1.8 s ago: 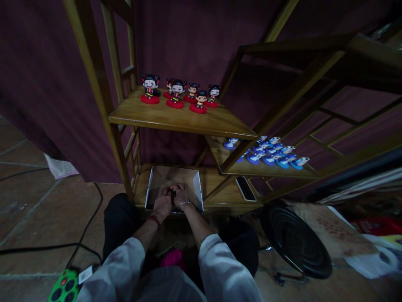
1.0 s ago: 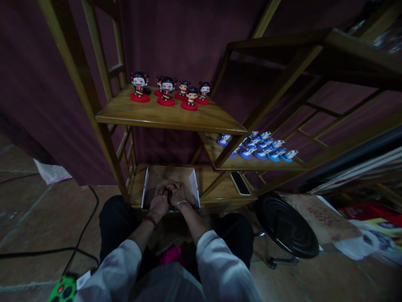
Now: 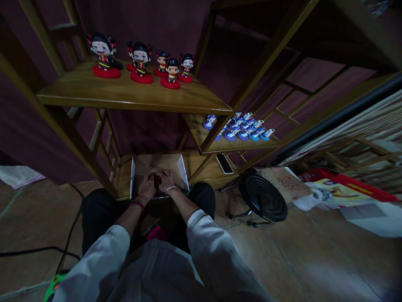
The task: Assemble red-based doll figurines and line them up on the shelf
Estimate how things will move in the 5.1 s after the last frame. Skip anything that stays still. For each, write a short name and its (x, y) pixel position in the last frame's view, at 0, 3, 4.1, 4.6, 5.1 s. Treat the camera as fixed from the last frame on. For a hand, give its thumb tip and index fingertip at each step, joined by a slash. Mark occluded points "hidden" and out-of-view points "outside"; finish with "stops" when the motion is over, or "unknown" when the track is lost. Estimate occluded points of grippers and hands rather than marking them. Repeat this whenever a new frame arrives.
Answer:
left hand: (151, 186)/(153, 176) (152, 180)/(155, 178) (153, 181)/(155, 176) (153, 179)/(153, 177) (152, 178)/(153, 176)
right hand: (159, 185)/(156, 176) (156, 179)/(155, 173) (156, 176)/(156, 173) unknown

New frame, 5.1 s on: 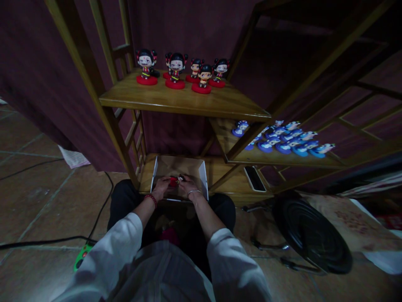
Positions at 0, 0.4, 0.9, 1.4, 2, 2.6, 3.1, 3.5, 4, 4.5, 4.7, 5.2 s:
round red base: (173, 181) (174, 179) (174, 183) (175, 188) stops
left hand: (172, 180)/(173, 178) (173, 178)/(173, 177) (172, 182)/(175, 179) (174, 183)/(171, 180) (180, 172)/(179, 169) (182, 172)/(180, 169) (180, 171)/(180, 168) (183, 176)/(180, 170) (180, 174)/(178, 169) (179, 178)/(176, 169) stops
right hand: (179, 180)/(178, 177) (180, 179)/(182, 175) (182, 176)/(184, 171) (181, 177)/(183, 171) (181, 177)/(182, 171) (186, 174)/(184, 169) (185, 173)/(183, 167) (184, 173)/(183, 167) (181, 176)/(182, 166) (179, 176)/(180, 166) (180, 176)/(180, 168) (182, 174)/(181, 167)

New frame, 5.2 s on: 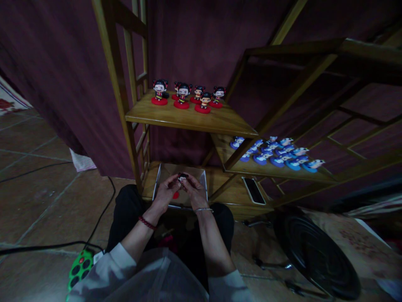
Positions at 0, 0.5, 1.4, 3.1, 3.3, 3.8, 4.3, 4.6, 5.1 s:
small black-haired doll figurine: (182, 179) (180, 180) (178, 182) (187, 185) (187, 185) (187, 184) (188, 180) (189, 177) (192, 174)
round red base: (175, 195) (175, 195) (175, 195) (177, 194) (176, 194) (175, 193) (180, 184) (180, 183) (180, 180)
left hand: (183, 184)/(180, 175) (181, 183)/(179, 176) (178, 183)/(176, 176) (179, 197)/(179, 194) (178, 195)/(178, 193) (178, 196)/(179, 190) (179, 185)/(181, 181) (178, 184)/(180, 177) (178, 181)/(181, 172)
right hand: (183, 180)/(183, 174) (182, 180)/(182, 175) (181, 180)/(180, 178) (186, 186)/(187, 182) (186, 186)/(187, 183) (187, 185)/(187, 181) (188, 181)/(189, 176) (190, 179)/(192, 172) (191, 178)/(195, 168)

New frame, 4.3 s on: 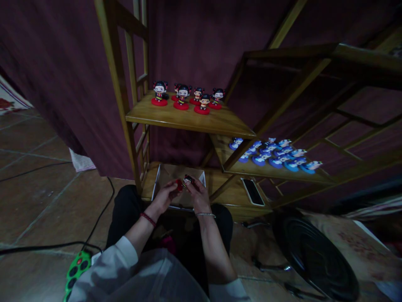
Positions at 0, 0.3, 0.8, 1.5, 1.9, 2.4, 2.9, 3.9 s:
small black-haired doll figurine: (187, 180) (188, 178) (191, 174) (193, 173) (193, 175) (196, 177) (198, 179) (197, 182)
left hand: (178, 186)/(180, 182) (177, 184)/(179, 178) (177, 181)/(180, 173) (178, 182)/(180, 170) (178, 184)/(179, 172) (181, 186)/(182, 172) (184, 187)/(185, 173) (183, 188)/(185, 178)
right hand: (187, 182)/(188, 177) (189, 179)/(191, 172) (190, 178)/(194, 169) (189, 178)/(195, 168) (189, 180)/(195, 172) (191, 182)/(197, 173) (192, 184)/(199, 175) (190, 186)/(195, 176)

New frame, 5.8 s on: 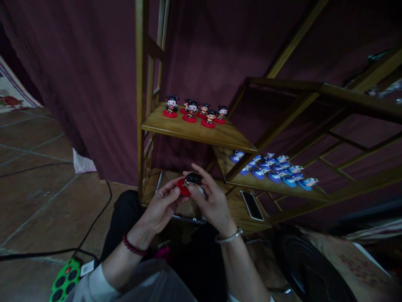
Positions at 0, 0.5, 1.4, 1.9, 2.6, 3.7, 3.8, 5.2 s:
small black-haired doll figurine: (192, 180) (194, 173) (226, 150) (240, 127) (237, 117) (232, 121) stops
round red base: (183, 188) (188, 181) (220, 158) (234, 138) (233, 127) (229, 131) stops
left hand: (181, 189)/(184, 179) (185, 184)/(187, 173) (222, 163)/(217, 151) (229, 146)/(229, 133) (230, 142)/(231, 129) (236, 142)/(228, 136) (236, 142)/(228, 136) (239, 143)/(231, 134)
right hand: (190, 187)/(192, 165) (189, 188)/(192, 163) (224, 167)/(226, 146) (239, 143)/(244, 127) (231, 127)/(240, 126) (230, 132)/(231, 130) (231, 133)/(231, 131) (237, 132)/(228, 129)

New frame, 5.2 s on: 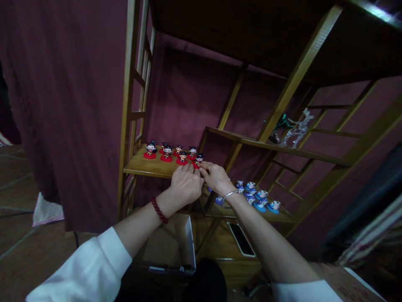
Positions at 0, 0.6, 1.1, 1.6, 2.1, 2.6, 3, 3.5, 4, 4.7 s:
left hand: (203, 178)/(198, 171) (203, 177)/(198, 171) (203, 178)/(198, 172) (198, 184)/(192, 173) (193, 187)/(191, 172) (171, 175)/(167, 166) (153, 168)/(148, 159) (154, 163)/(149, 157) (152, 162)/(150, 159) (160, 163)/(156, 161)
right hand: (201, 168)/(196, 166) (201, 167)/(195, 167) (202, 168)/(195, 167) (205, 172)/(198, 169) (198, 173)/(190, 170) (180, 167)/(170, 165) (166, 162)/(154, 160) (155, 159)/(150, 156) unknown

